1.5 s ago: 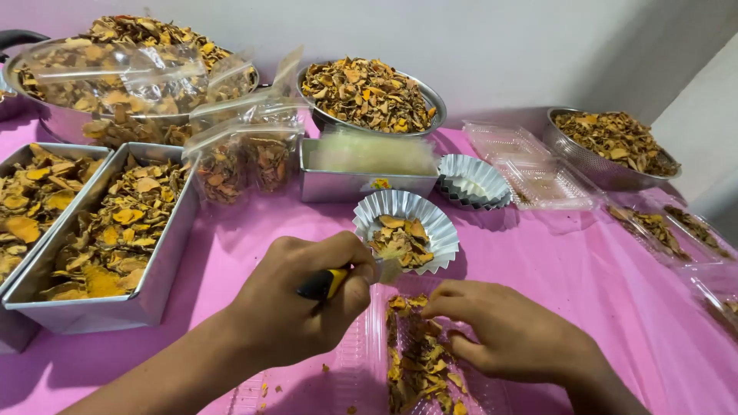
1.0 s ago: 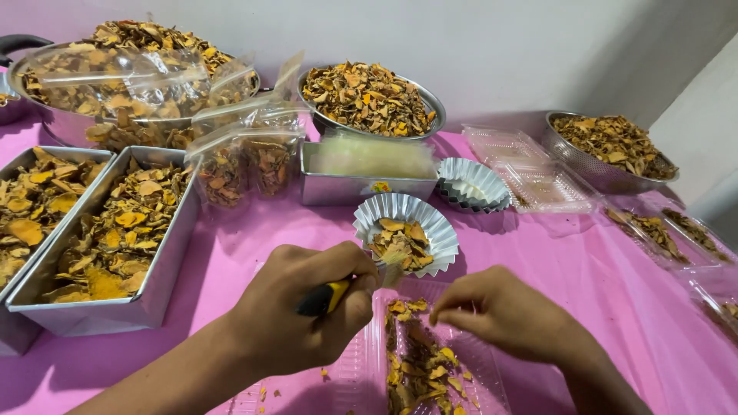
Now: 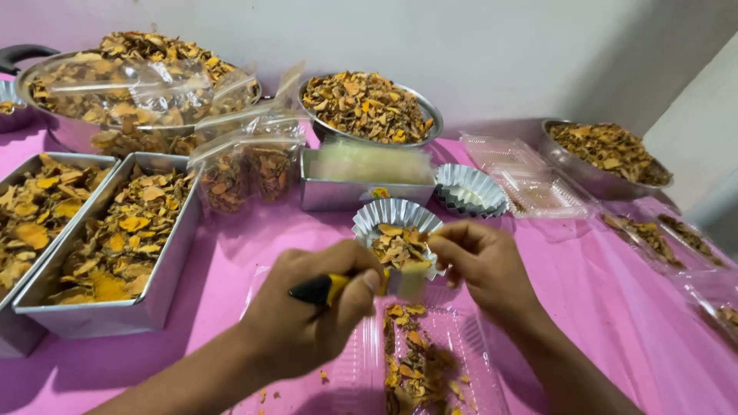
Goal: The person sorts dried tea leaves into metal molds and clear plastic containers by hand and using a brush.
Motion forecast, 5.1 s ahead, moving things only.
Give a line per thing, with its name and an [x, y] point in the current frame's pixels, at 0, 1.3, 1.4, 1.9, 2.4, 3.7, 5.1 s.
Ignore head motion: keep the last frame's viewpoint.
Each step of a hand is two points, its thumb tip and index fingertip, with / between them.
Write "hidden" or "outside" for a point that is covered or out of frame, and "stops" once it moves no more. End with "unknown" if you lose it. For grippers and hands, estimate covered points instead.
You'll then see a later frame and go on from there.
yellow and black handled brush: [355, 285] [373, 311] [362, 310] [354, 287] [345, 281] [339, 267] [352, 307]
left hand: [374, 275]/[378, 287] [380, 318]/[384, 329] [367, 306]/[376, 320] [373, 277]/[377, 296] [356, 276]/[363, 287] [349, 253]/[360, 269] [369, 300]/[366, 320]
right hand: [434, 242]/[431, 251] [435, 281]/[422, 286] [432, 282]/[426, 287] [434, 263]/[423, 267] [397, 324]/[398, 321] [428, 293]/[422, 279] [399, 380]/[405, 368]

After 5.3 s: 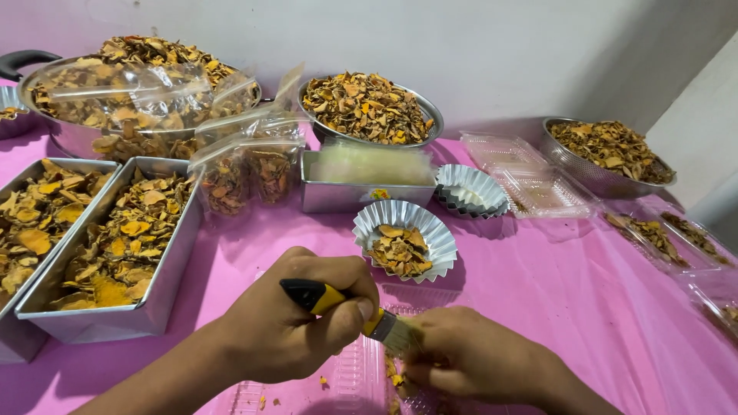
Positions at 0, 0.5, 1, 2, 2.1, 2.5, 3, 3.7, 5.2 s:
yellow and black handled brush: [352, 312] [352, 296] [352, 294] [371, 330] [373, 330] [356, 310] [376, 324] [372, 342] [367, 327]
left hand: [367, 307]/[364, 324] [368, 289]/[379, 298] [363, 292]/[370, 297] [391, 336]/[392, 335] [392, 336]/[391, 337] [378, 316]/[372, 321] [395, 330]/[394, 329] [383, 351]/[381, 350] [376, 331]/[377, 333]
right hand: [407, 370]/[420, 366] [434, 289]/[414, 292] [431, 244]/[434, 229] [442, 374]/[412, 362] [426, 368]/[402, 361] [433, 273]/[428, 273] [429, 382]/[418, 347] [434, 399]/[396, 374] [429, 326]/[417, 338]

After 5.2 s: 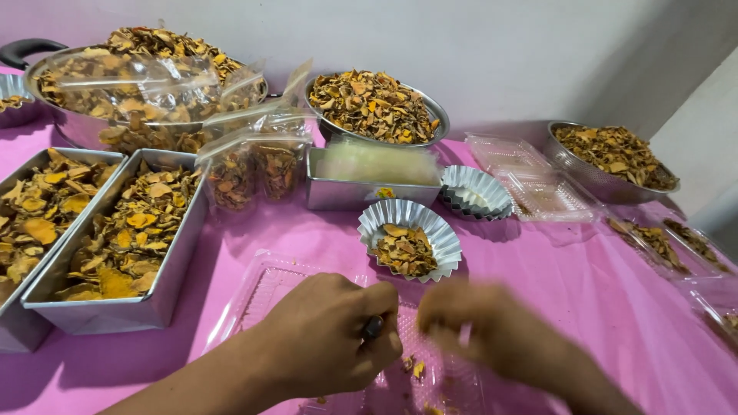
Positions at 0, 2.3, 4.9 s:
yellow and black handled brush: [374, 326] [383, 342] [384, 339]
left hand: [382, 331]/[383, 333] [386, 348]/[384, 341] [380, 370]/[382, 337]
right hand: [435, 327]/[423, 339] outside unknown

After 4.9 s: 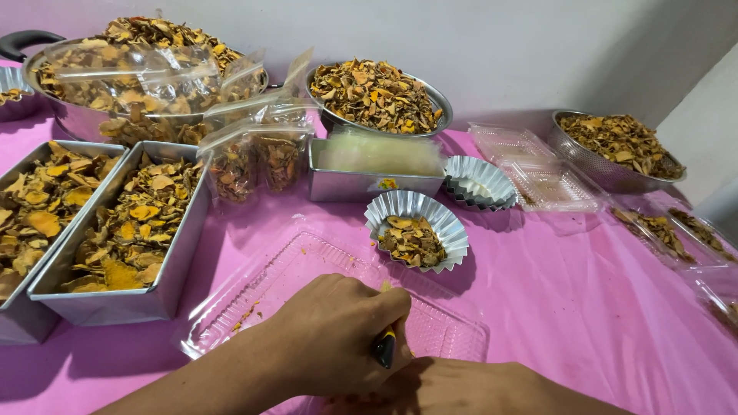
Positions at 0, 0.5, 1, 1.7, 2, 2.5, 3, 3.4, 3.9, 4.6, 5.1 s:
yellow and black handled brush: [387, 331] [387, 333] [388, 333] [390, 334] [390, 336] [383, 332] [372, 303] [376, 306] [376, 303] [377, 303] [317, 272]
left hand: [384, 361]/[386, 329] [390, 350]/[384, 334] [424, 373]/[381, 330] [388, 345]/[385, 330] [391, 348]/[385, 330] [397, 332]/[391, 323] [385, 296]/[377, 300] [376, 307]/[371, 307] [368, 310]/[375, 305] [380, 301]/[369, 307] [339, 267]/[325, 276]

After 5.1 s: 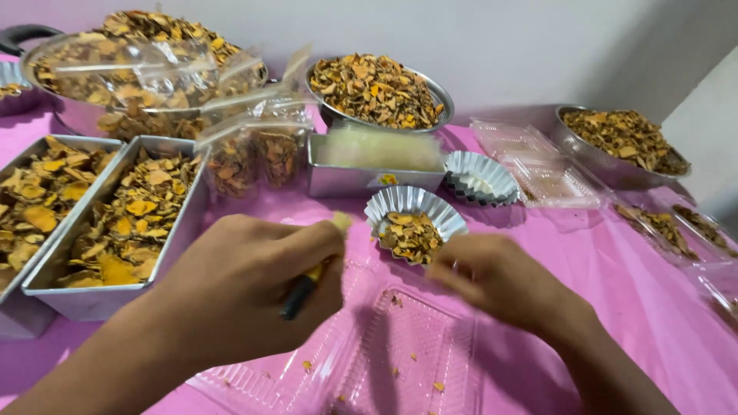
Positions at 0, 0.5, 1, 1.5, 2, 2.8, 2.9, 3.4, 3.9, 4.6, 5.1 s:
yellow and black handled brush: [314, 271] [298, 322] [309, 313] stops
small empty clear zip bag: hidden hidden hidden hidden hidden hidden hidden hidden [401, 128] [391, 113] [463, 169]
left hand: [336, 266]/[321, 275] [272, 377]/[301, 342] [312, 249]/[315, 251] [369, 142]/[371, 142] [374, 120]/[378, 121] [385, 126]/[386, 139] [385, 130]/[391, 138] [376, 125]/[387, 122] [367, 105]/[382, 108] [374, 89]/[386, 84] [456, 147]/[481, 128]
right hand: [432, 274]/[446, 285] [450, 349]/[437, 337] [456, 235]/[464, 219] [454, 236]/[453, 231] [451, 239]/[448, 231] [449, 238]/[443, 235] [450, 240]/[443, 237] [449, 240]/[443, 245] [450, 239]/[445, 248] [449, 240]/[439, 242] [423, 241]/[513, 149]

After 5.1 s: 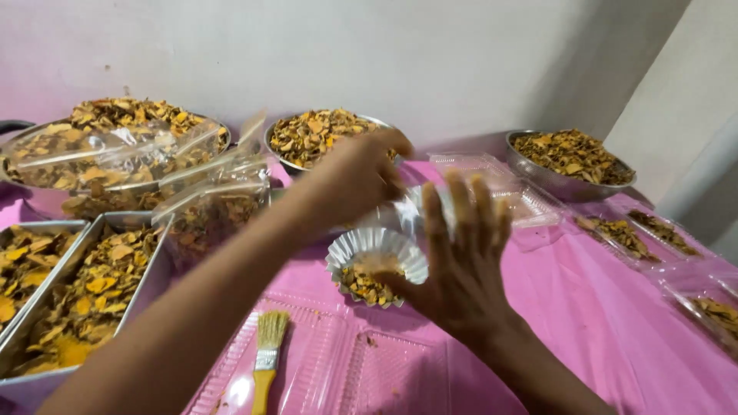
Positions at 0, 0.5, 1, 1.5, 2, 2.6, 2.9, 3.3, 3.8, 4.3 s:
small empty clear zip bag: [404, 210] [412, 250] [410, 261] [420, 260] [409, 263] [405, 212] [410, 213] [410, 221] [438, 234] [437, 255]
left hand: [392, 191]/[414, 172] [403, 231]/[407, 245] [406, 251]/[406, 264] [392, 247]/[375, 261] [428, 279]/[428, 250] [397, 232]/[392, 200] [384, 233]/[391, 199] [386, 248]/[381, 207] [406, 235]/[403, 240] [381, 272]/[386, 271]
right hand: [372, 282]/[431, 192] [388, 293]/[436, 205] [385, 310]/[438, 209] [392, 284]/[435, 224] [387, 287]/[424, 225] [441, 226]/[443, 220] [452, 226]/[448, 234] [430, 258]/[470, 188] [414, 261]/[431, 208] [410, 282]/[419, 233]

